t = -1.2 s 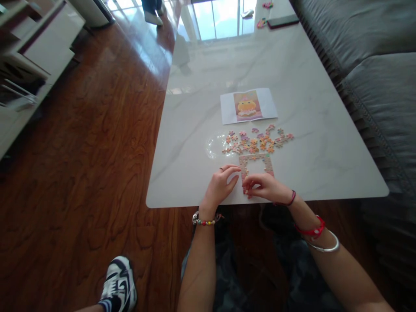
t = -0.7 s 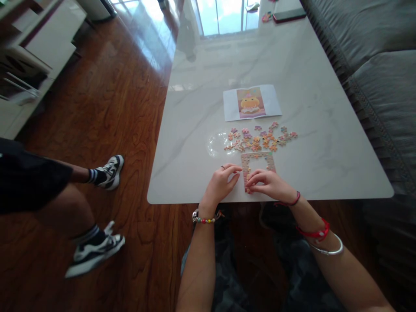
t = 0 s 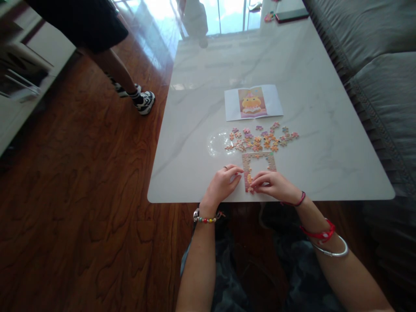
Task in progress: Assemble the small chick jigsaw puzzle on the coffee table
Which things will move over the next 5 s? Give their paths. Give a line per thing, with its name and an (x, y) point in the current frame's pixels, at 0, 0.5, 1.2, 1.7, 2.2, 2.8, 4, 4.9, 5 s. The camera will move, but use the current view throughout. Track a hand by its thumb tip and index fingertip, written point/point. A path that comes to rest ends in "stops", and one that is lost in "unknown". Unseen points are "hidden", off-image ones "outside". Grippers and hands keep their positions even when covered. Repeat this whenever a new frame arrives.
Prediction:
dark red puzzle piece: (251, 189) (252, 189) (253, 188) (275, 185) (279, 186) (273, 179) (293, 146) stops
pink puzzle piece: (295, 135) (295, 135) (295, 135) (295, 135) (295, 135) (295, 135) (295, 135) (301, 145) (295, 150)
left hand: (239, 176)/(245, 175) (240, 176)/(245, 175) (238, 176)/(243, 174) (247, 180)/(254, 172) (249, 185)/(255, 171) (243, 179)/(249, 162) (226, 153)/(227, 144) (237, 156)/(239, 146) (242, 159)/(244, 149)
right hand: (254, 189)/(250, 190) (254, 188)/(247, 183) (253, 191)/(255, 190) (276, 186)/(277, 186) (280, 187)/(278, 185) (273, 178)/(273, 177) (300, 141)/(299, 138) (303, 144)/(305, 145) (296, 151)/(297, 152)

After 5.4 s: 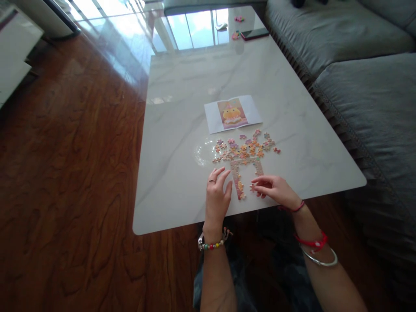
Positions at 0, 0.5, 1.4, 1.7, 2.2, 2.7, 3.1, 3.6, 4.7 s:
pink puzzle piece: (252, 187) (247, 201) (242, 202) (244, 201) (264, 174) (275, 160) stops
left hand: (230, 182)/(231, 171) (230, 196)/(234, 186) (233, 198)/(238, 192) (236, 201)/(243, 196) (236, 188)/(239, 184) (214, 167)/(216, 162) (226, 160)/(229, 154) (207, 161)/(207, 156) (215, 163)/(214, 158)
right hand: (254, 188)/(252, 185) (247, 203)/(248, 202) (245, 201)/(244, 203) (244, 205)/(243, 202) (264, 176)/(265, 178) (274, 150)/(273, 151) (253, 154)/(250, 156) (282, 149)/(282, 146) (257, 144)/(253, 140)

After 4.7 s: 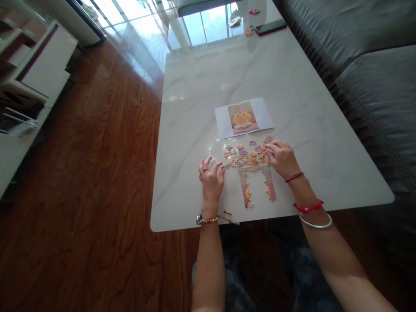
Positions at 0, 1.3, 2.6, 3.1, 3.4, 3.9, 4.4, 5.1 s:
purple puzzle piece: hidden (253, 142) (253, 195) (278, 172) (280, 166) stops
pale pink patterned puzzle piece: (268, 138) (268, 138) (268, 138) (268, 138) (268, 138) (258, 143) (260, 167) (267, 136)
left hand: (224, 170)/(223, 165) (204, 174)/(205, 167) (211, 179)/(212, 172) (214, 176)/(216, 170) (214, 173)/(216, 168) (209, 175)/(211, 168) (211, 176)/(212, 169) (209, 174)/(210, 167)
right hand: (267, 151)/(263, 147) (256, 143)/(253, 142) (253, 194)/(257, 189) (280, 171)/(281, 171) (284, 164)/(283, 166) (257, 148)/(256, 148) (258, 167)/(261, 165) (266, 141)/(264, 139)

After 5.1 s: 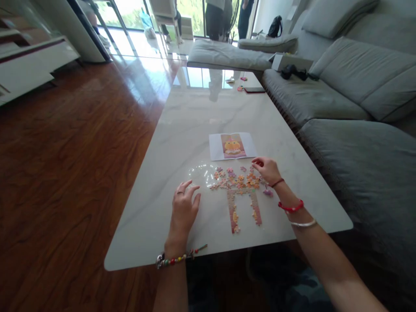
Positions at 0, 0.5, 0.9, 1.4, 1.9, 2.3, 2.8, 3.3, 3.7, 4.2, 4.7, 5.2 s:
dark red puzzle piece: (271, 184) (271, 184) (271, 184) (271, 184) (271, 184) (271, 184) (271, 184) (272, 183) (269, 192) (260, 222) stops
purple puzzle piece: (268, 190) (267, 190) (280, 181) stops
left hand: (198, 193)/(200, 187) (207, 192)/(208, 188) (208, 193)/(210, 188) (206, 194)/(207, 189) (207, 195)/(208, 190) (203, 196)/(204, 190) (202, 195)/(202, 189) (208, 195)/(210, 189) (211, 196)/(213, 190) (235, 208)/(239, 203) (255, 230)/(257, 227) (259, 227)/(258, 229)
right hand: (253, 167)/(252, 166) (264, 193)/(263, 193) (277, 181)/(277, 179) (270, 185)/(269, 186) (258, 180)/(257, 179) (256, 181)/(255, 178) (277, 183)/(275, 180) (275, 186)/(275, 186) (270, 194)/(268, 195) (263, 225)/(258, 225) (262, 224)/(261, 227) (261, 224)/(262, 225)

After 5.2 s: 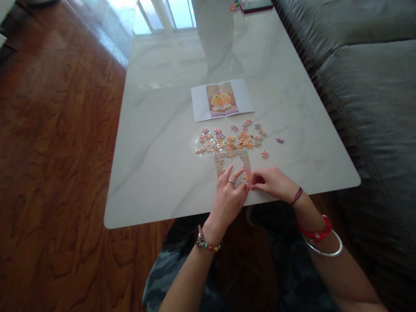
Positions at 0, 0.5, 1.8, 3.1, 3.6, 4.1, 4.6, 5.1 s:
left hand: (248, 190)/(247, 192) (248, 188)/(250, 191) (218, 187)/(220, 175) (219, 181)/(223, 173) (234, 185)/(252, 179) (235, 188)/(253, 182) (240, 189)/(254, 182) (244, 192)/(255, 181)
right hand: (250, 187)/(252, 188) (253, 187)/(252, 188) (256, 185)/(260, 186) (255, 191)/(261, 195) (253, 189)/(253, 188) (253, 188)/(254, 187) (258, 193)/(253, 192) (257, 193)/(253, 191)

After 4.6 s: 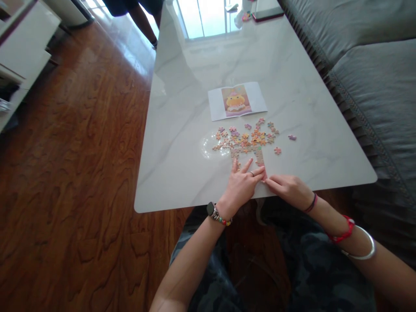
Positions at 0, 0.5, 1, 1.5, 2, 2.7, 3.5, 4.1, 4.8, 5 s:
dark red puzzle piece: (263, 181) hidden hidden hidden (259, 172) (241, 123) (242, 142) (242, 148) (238, 188) (239, 188)
left hand: (254, 182)/(268, 176) (258, 184)/(268, 175) (257, 183)/(267, 175) (257, 185)/(268, 177) (258, 176)/(263, 167) (243, 122)/(240, 120) (240, 143)/(241, 138) (240, 152)/(243, 148) (235, 194)/(237, 190) (235, 195)/(236, 190)
right hand: (271, 185)/(266, 185) (270, 185)/(266, 185) (269, 186)/(264, 184) (265, 203)/(264, 206) (260, 172)/(254, 168) (243, 122)/(244, 124) (245, 141)/(244, 143) (245, 154)/(245, 150) (243, 192)/(243, 191) (244, 192)/(244, 191)

